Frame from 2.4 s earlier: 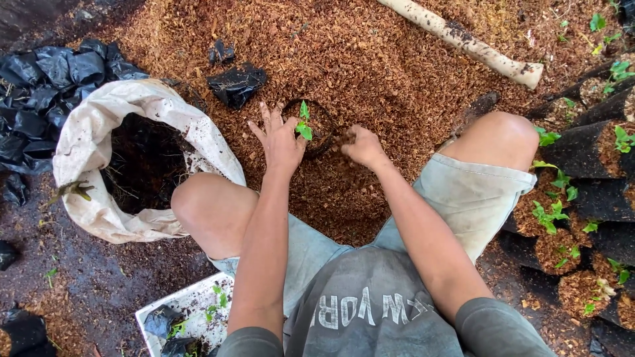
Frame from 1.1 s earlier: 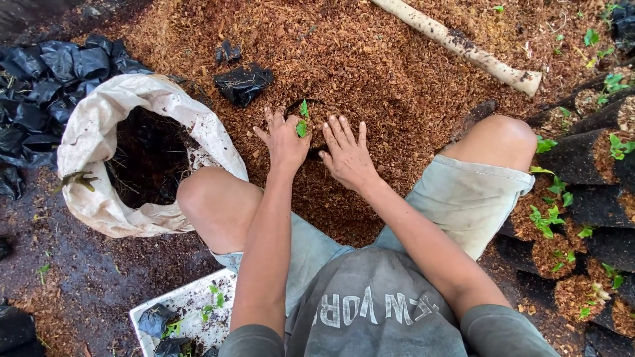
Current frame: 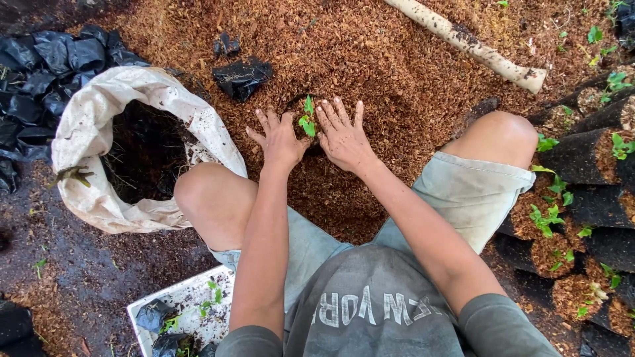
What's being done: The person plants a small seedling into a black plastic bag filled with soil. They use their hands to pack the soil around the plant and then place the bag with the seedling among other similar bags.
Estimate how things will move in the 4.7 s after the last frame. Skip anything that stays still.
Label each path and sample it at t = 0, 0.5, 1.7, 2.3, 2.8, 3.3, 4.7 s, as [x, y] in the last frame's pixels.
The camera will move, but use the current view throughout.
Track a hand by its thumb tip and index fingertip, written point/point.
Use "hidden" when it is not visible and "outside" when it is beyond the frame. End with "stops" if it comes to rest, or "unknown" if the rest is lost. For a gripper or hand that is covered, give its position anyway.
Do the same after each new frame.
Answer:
left hand: [306, 142]/[291, 126] [304, 140]/[272, 100] [280, 124]/[283, 132] [298, 130]/[292, 123] [306, 127]/[299, 121] [304, 126]/[295, 120] [286, 130]/[276, 135]
right hand: [321, 134]/[318, 108] [339, 103]/[336, 92] [335, 128]/[334, 134] [341, 158]/[354, 141] [346, 171]/[349, 154] [328, 113]/[326, 100] [340, 86]/[331, 90]

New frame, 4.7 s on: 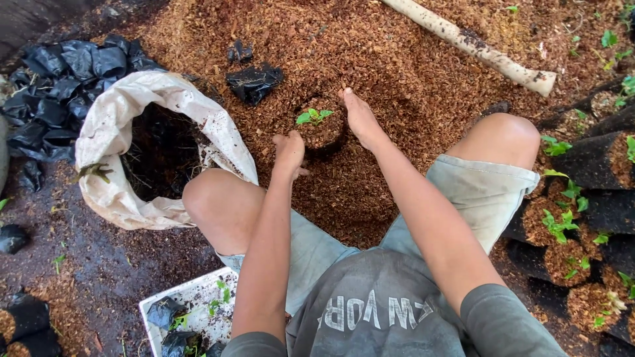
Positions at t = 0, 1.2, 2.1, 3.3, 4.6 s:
left hand: [294, 133]/[284, 138] [282, 119]/[287, 111] [322, 124]/[319, 119] [323, 132]/[316, 120] [306, 126]/[306, 116]
right hand: [346, 89]/[337, 93] [354, 118]/[346, 130] [352, 168]/[353, 159] [347, 125]/[343, 114] [336, 127]/[331, 115]

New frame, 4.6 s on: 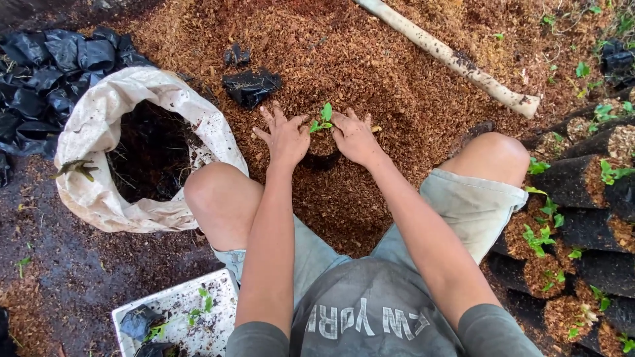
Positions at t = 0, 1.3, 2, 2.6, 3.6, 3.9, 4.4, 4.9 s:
black plastic planting bag with soil and seedling: [320, 137] [320, 132] [322, 133] [321, 136] [316, 150] [319, 146] [316, 149] [314, 149]
left hand: [305, 128]/[305, 118] [313, 148]/[316, 146] [303, 136]/[299, 128] [314, 144]/[313, 129] [313, 147]/[301, 140] [311, 148]/[301, 138] [309, 146]/[304, 134] [313, 142]/[306, 132]
right hand: [335, 130]/[331, 118] [331, 149]/[335, 146] [335, 131]/[338, 129] [332, 123]/[329, 114] [329, 142]/[331, 142] [363, 138]/[360, 131] [368, 181]/[371, 168] [343, 137]/[333, 122]

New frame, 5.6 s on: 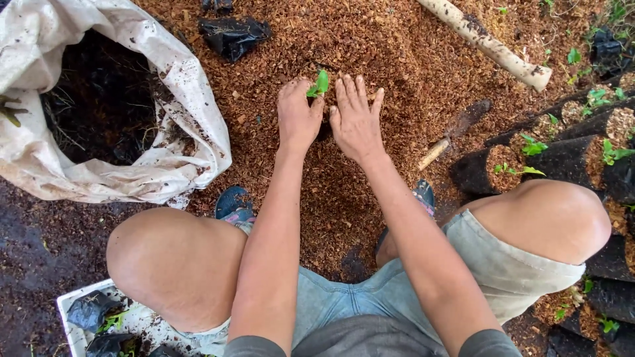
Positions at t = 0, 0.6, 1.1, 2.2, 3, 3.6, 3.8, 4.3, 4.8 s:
left hand: [319, 100]/[315, 91] [320, 102]/[317, 85] [293, 111]/[287, 114] [286, 87]/[281, 100] [322, 98]/[311, 80] [322, 93]/[318, 84] [320, 104]/[318, 94] [323, 101]/[314, 91] [285, 113]/[278, 115]
right hand: [335, 106]/[338, 80] [332, 99]/[332, 73] [359, 69]/[345, 63] [362, 83]/[358, 95] [333, 155]/[340, 131] [364, 85]/[358, 72] [358, 79]/[339, 63] [328, 94]/[328, 67] [358, 61]/[343, 61]

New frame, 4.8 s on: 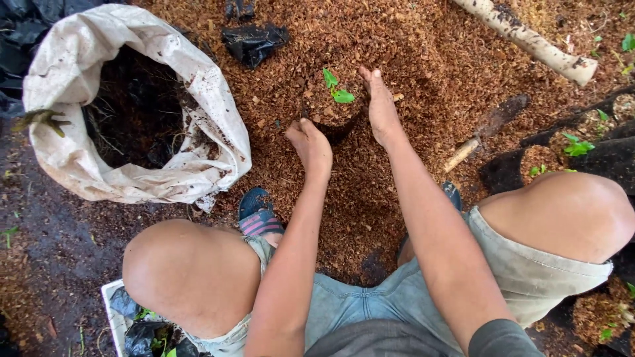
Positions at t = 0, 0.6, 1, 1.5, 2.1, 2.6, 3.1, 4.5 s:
left hand: [304, 119]/[297, 121] [296, 94]/[295, 95] [299, 104]/[294, 110] [308, 105]/[295, 97] [317, 106]/[300, 88] [324, 110]/[312, 82] [324, 113]/[317, 82] [326, 114]/[327, 87]
right hand: [376, 67]/[362, 67] [373, 78]/[368, 92] [373, 87]/[364, 92] [370, 105]/[374, 107] [368, 139]/[367, 136] [357, 89]/[349, 79] [327, 77]/[318, 57] [339, 104]/[341, 86]

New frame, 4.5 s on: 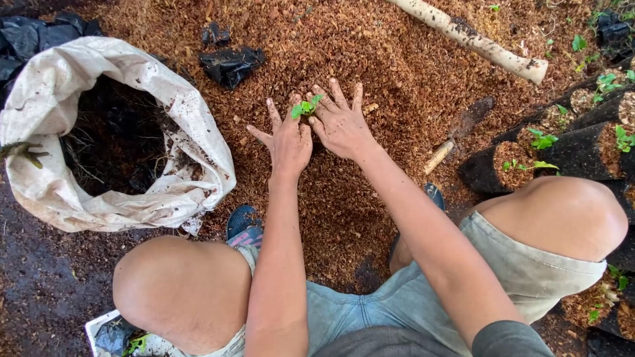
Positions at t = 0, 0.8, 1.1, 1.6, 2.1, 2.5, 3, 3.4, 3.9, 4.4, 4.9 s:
left hand: [302, 128]/[300, 102] [294, 127]/[282, 96] [286, 128]/[274, 100] [285, 131]/[276, 105] [288, 131]/[276, 102] [298, 118]/[285, 85] [300, 125]/[300, 104] [290, 136]/[293, 110] [299, 124]/[291, 99] [308, 113]/[299, 93] [305, 136]/[301, 114]
right hand: [313, 117]/[313, 100] [329, 162]/[338, 144] [341, 171]/[338, 158] [348, 163]/[344, 158] [327, 90]/[304, 75] [298, 98]/[296, 77] [321, 116]/[318, 99] [298, 158]/[294, 135] [323, 125]/[326, 98] [311, 115]/[305, 88] [316, 141]/[317, 117]

